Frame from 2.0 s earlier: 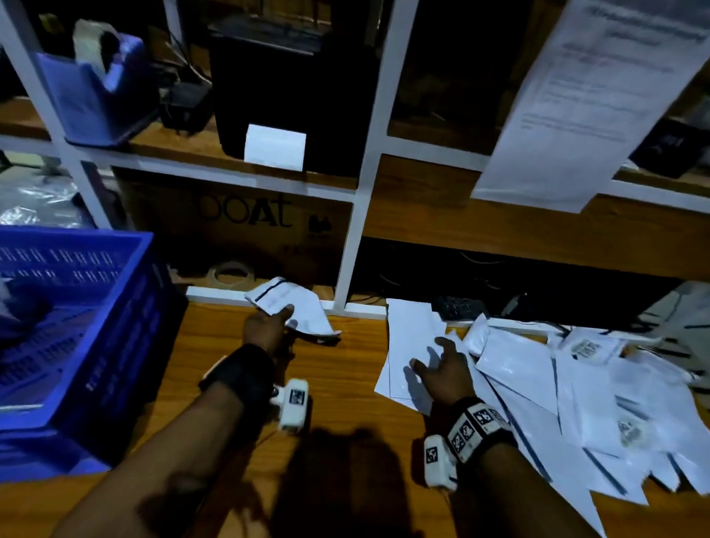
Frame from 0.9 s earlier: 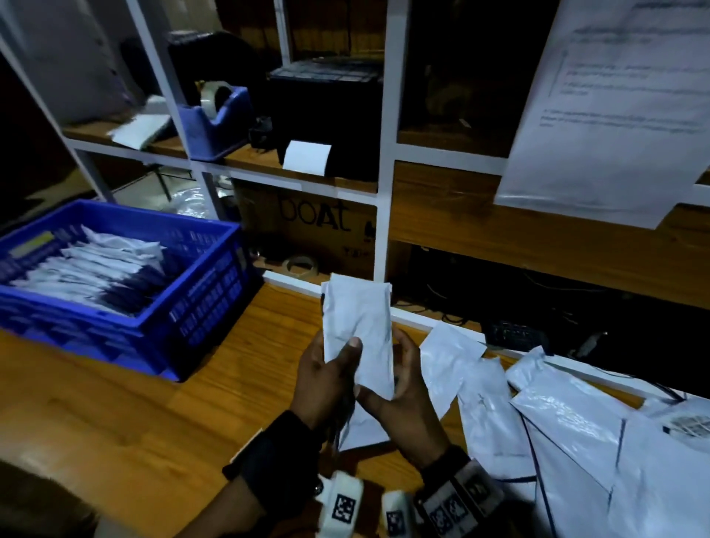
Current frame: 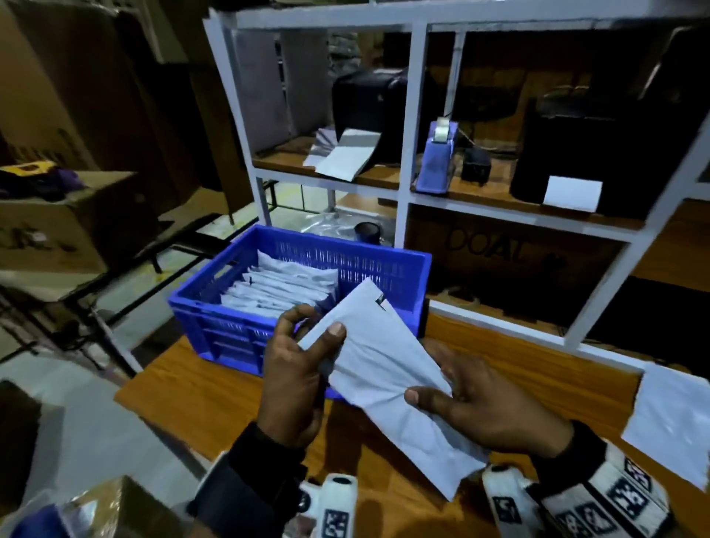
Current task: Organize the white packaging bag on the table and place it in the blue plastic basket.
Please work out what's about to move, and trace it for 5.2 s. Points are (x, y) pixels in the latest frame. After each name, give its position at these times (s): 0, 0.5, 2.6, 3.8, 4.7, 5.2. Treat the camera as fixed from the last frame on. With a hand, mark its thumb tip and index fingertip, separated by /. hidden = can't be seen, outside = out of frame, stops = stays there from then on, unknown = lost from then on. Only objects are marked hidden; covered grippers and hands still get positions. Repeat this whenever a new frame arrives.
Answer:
white packaging bag: (388, 383) (341, 251) (324, 337) hidden hidden hidden
white packaging bag: (388, 383) (341, 251) (326, 334) hidden hidden hidden
white packaging bag: (673, 422) (673, 422) (673, 422) (673, 422) (667, 467) (659, 520)
left hand: (347, 331)/(324, 310) (300, 250)/(289, 238) (281, 302)/(275, 301) outside outside/(677, 493) outside/(662, 484)
right hand: (408, 385)/(393, 338) (352, 253)/(353, 217) (347, 319)/(335, 321) outside outside outside

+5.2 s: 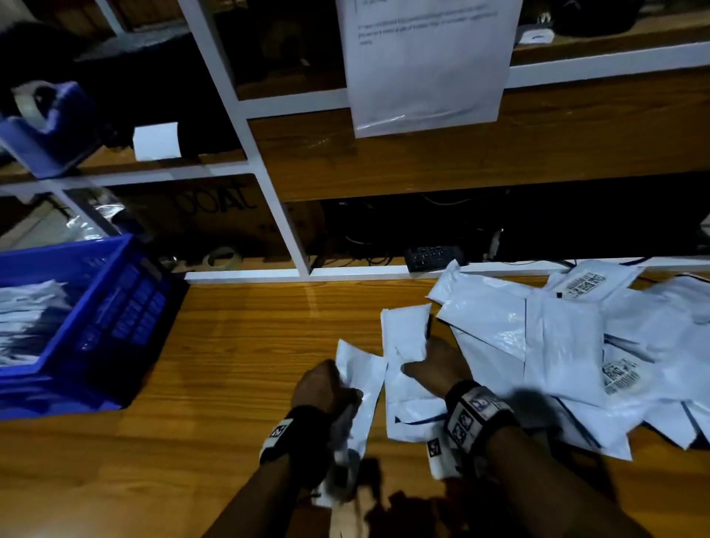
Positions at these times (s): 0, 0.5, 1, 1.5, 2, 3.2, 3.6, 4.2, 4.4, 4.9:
white packaging bag: (357, 399) (245, 411) outside outside outside (23, 346) (32, 357) (37, 360) outside hidden
white packaging bag: (408, 372) (294, 414) outside outside outside (29, 341) (36, 354) (39, 357) outside hidden
left hand: (363, 392)/(336, 376) (236, 389)/(253, 404) outside outside outside (25, 349)/(40, 336) (36, 363)/(57, 361) (21, 366)/(76, 341) outside/(33, 316) outside
right hand: (399, 368)/(411, 352) (288, 411)/(305, 365) outside outside outside (65, 340)/(81, 327) (64, 352)/(73, 344) (29, 323)/(47, 305) (3, 320)/(16, 298) outside/(6, 403)

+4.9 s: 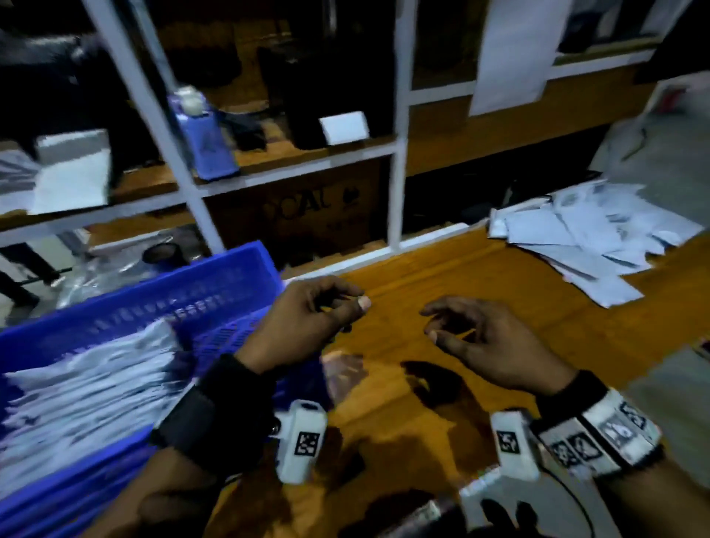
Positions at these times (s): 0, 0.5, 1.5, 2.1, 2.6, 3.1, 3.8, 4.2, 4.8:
white packaging bag: (590, 225) (590, 225) (591, 220) (604, 196) (560, 236) (569, 245) (535, 387) (405, 375) (182, 286)
white packaging bag: (538, 227) (538, 227) (538, 227) (538, 227) (547, 230) (561, 208) (491, 366) (378, 362) (181, 284)
left hand: (365, 302)/(363, 299) (580, 336)/(579, 335) (559, 235)/(555, 238) (602, 201)/(574, 208) (553, 229)/(561, 237) (565, 237)/(550, 238) (502, 382)/(470, 366) (374, 377)/(338, 360) (84, 395)/(69, 394)
right hand: (433, 334)/(420, 315) (678, 347)/(668, 334) (593, 226)/(604, 207) (618, 202)/(610, 178) (565, 225)/(554, 204) (587, 203)/(576, 209) (551, 370)/(506, 349) (408, 358)/(366, 330) (193, 298)/(175, 264)

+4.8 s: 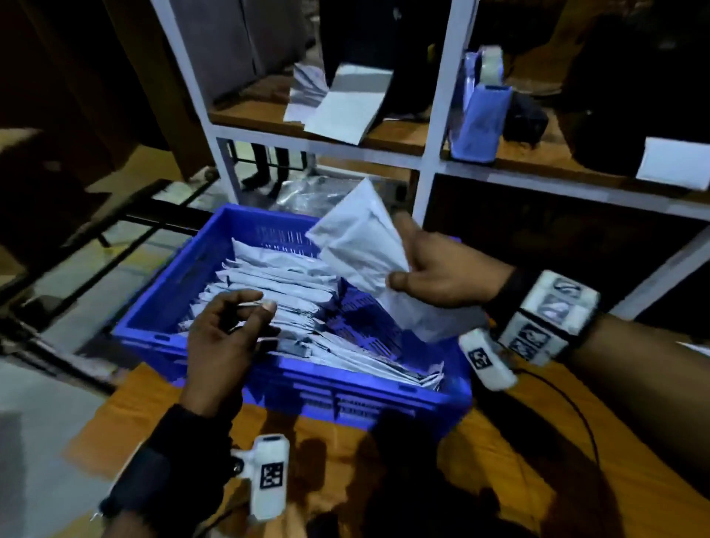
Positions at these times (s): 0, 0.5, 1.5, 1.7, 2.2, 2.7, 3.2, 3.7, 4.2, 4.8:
white packaging bag: (383, 261) (350, 318) (356, 327) (357, 325) (337, 329) (342, 336) hidden hidden hidden hidden
white packaging bag: (383, 257) (352, 316) (356, 325) (357, 323) (337, 327) (343, 332) hidden hidden hidden hidden
left hand: (270, 307)/(262, 299) (228, 216)/(211, 221) (227, 225)/(209, 220) (226, 225)/(208, 223) (224, 229)/(210, 226) (239, 234)/(228, 224) (596, 393)/(589, 383) outside outside outside
right hand: (387, 279)/(387, 234) (362, 332)/(363, 304) (399, 335)/(386, 325) (390, 319)/(388, 311) (363, 346)/(329, 309) (363, 328)/(330, 283) (670, 471)/(663, 427) outside outside outside

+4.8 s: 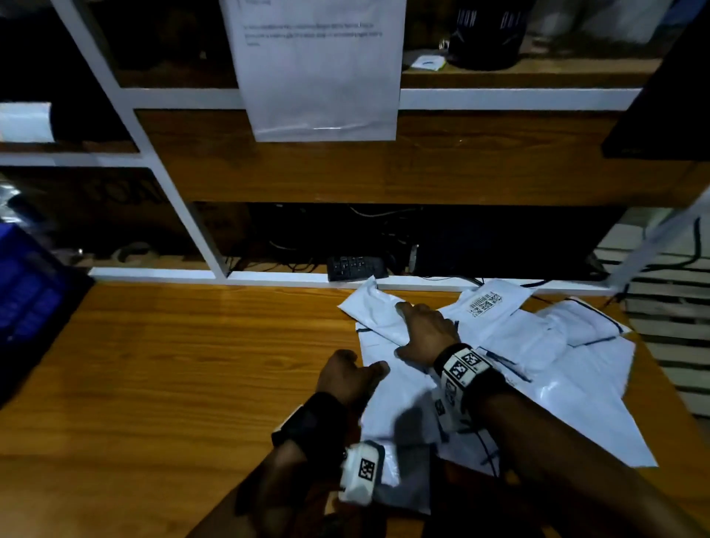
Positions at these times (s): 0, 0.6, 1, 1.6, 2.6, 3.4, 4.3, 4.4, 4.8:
white packaging bag: (390, 394) (362, 374) (239, 394) outside outside outside outside outside outside
white packaging bag with barcode: (379, 311) (393, 342) (271, 419) outside outside outside outside outside outside
left hand: (393, 362)/(361, 363) (350, 349)/(344, 346) (232, 378)/(242, 376) outside outside outside outside outside outside
right hand: (396, 354)/(399, 308) (407, 355)/(394, 325) (254, 427)/(274, 361) outside outside outside outside outside outside

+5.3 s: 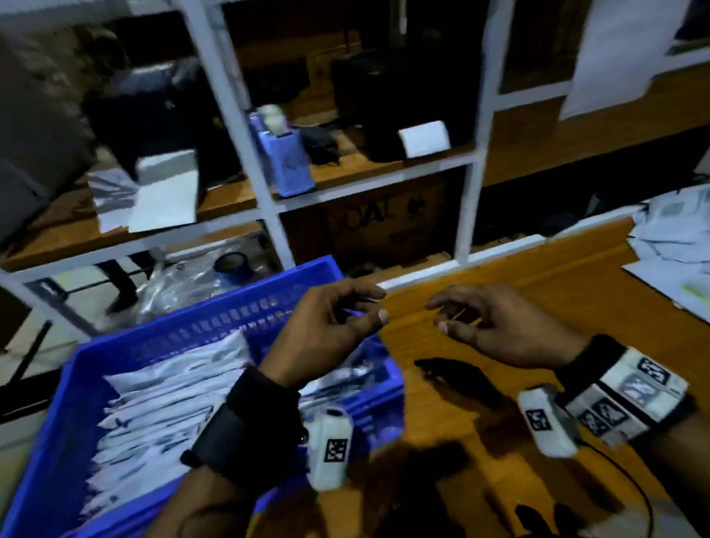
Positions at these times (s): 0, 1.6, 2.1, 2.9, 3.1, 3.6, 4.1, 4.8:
white packaging bag with yellow mark: hidden outside outside (704, 322) (680, 383) (594, 441) (433, 353) (248, 297)
white packaging bag with barcode: hidden outside (705, 240) outside (664, 380) (576, 434) (428, 355) (253, 297)
left hand: (383, 315)/(383, 299) (651, 286)/(649, 287) (687, 278)/(672, 286) (651, 309)/(638, 300) (637, 368)/(606, 358) (548, 420)/(493, 402) (403, 380)/(355, 339) (208, 332)/(176, 293)
right hand: (441, 325)/(425, 308) outside (694, 225)/(692, 228) outside (692, 369)/(671, 345) (595, 437)/(537, 402) (445, 351)/(406, 335) (288, 295)/(273, 285)

